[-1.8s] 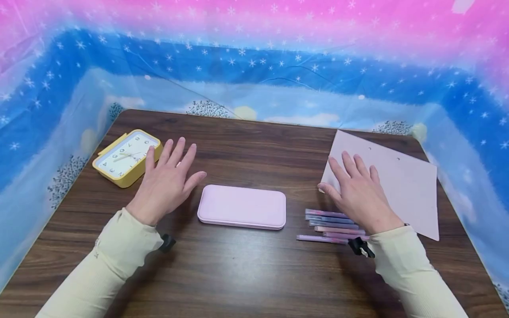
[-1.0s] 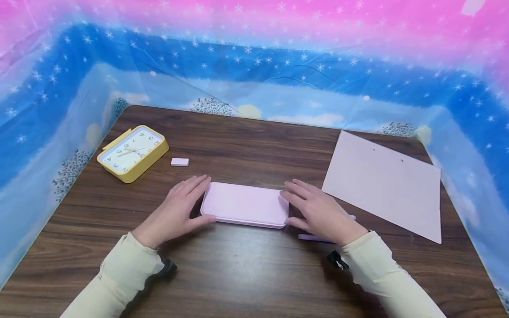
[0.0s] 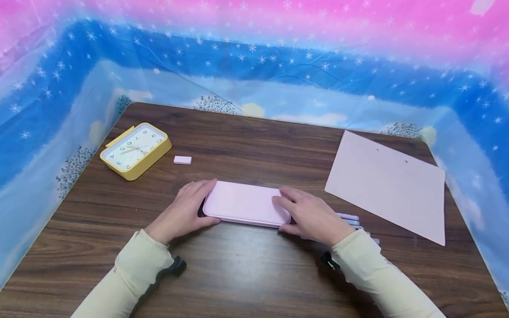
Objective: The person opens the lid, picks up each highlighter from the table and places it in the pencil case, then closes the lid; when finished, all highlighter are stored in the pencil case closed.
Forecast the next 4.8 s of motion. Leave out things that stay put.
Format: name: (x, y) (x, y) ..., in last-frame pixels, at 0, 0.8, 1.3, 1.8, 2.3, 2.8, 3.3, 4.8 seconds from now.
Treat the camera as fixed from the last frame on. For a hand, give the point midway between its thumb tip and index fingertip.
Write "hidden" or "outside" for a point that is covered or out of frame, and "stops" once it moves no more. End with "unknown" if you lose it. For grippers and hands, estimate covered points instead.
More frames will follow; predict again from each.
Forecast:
pink pencil case: (247, 204) (247, 204) (247, 203) (246, 203) (248, 197) (250, 190) stops
right hand: (271, 210) (272, 211) (271, 208) (277, 196) (285, 175) (286, 163) (286, 161) (345, 203)

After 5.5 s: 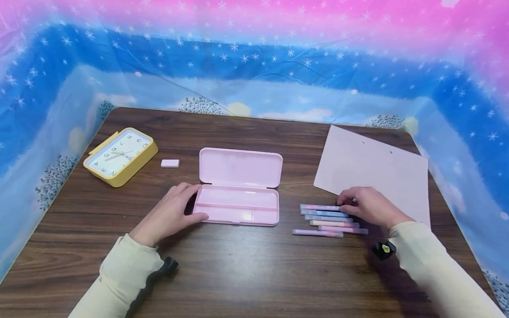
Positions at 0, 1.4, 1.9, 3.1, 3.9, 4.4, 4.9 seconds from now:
pink and lavender highlighter: (324, 208) (300, 186) (261, 185) (240, 203) stops
right hand: (330, 205) (311, 188) (278, 187) (252, 202) (274, 188) (310, 175) (332, 194)

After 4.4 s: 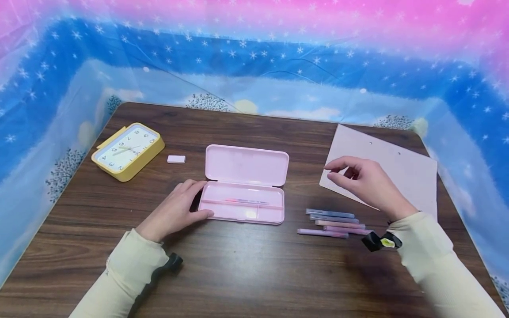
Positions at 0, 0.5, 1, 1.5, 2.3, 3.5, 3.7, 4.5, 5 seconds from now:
light blue highlighter: (330, 213) (330, 213) (330, 213) (329, 212) (328, 202) (271, 178) (262, 182) (250, 195) (251, 194)
right hand: (318, 175) (339, 194) (339, 210) (337, 210) (337, 203) (285, 181) (274, 183) (260, 193) (260, 196)

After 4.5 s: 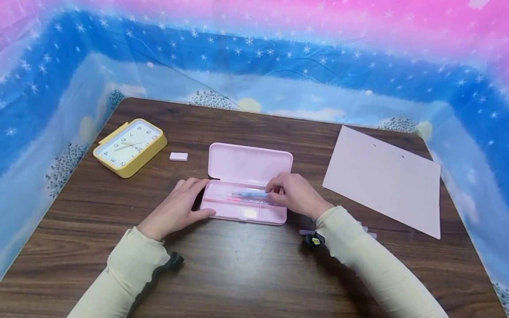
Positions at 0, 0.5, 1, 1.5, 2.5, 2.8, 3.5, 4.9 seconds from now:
gray-blue highlighter: (337, 220) (337, 220) (337, 220) (337, 220) (337, 220) (337, 220) (337, 217) (316, 192)
right hand: (263, 193) (263, 196) (270, 192) (299, 190) (350, 211) (351, 216) (346, 215) (330, 197)

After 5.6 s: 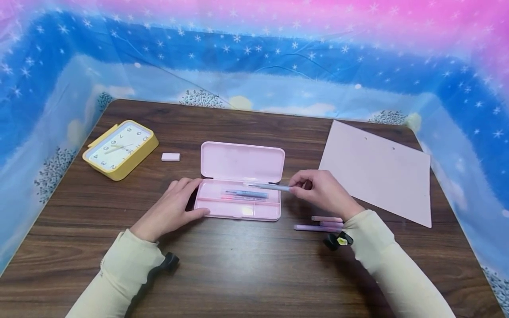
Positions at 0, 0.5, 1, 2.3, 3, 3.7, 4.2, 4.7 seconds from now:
gray-blue highlighter: (267, 185) (252, 190) (248, 189) stops
right hand: (284, 188) (265, 191) (261, 193) (304, 192) (341, 204) (348, 215) (345, 215) (341, 212)

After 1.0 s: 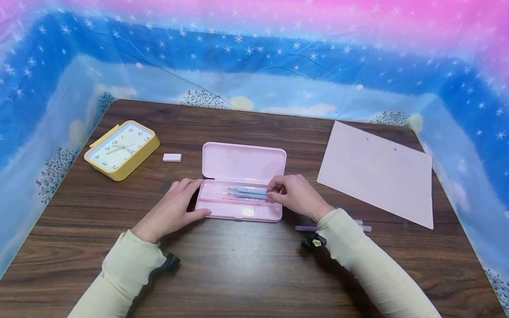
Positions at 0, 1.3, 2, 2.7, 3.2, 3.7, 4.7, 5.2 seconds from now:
peach highlighter: (337, 220) (337, 220) (337, 220) (338, 220) (336, 217) (334, 211) (324, 198) (295, 187)
right hand: (263, 193) (306, 193) (343, 205) (349, 216) (346, 216) (343, 213) (336, 203) (311, 191)

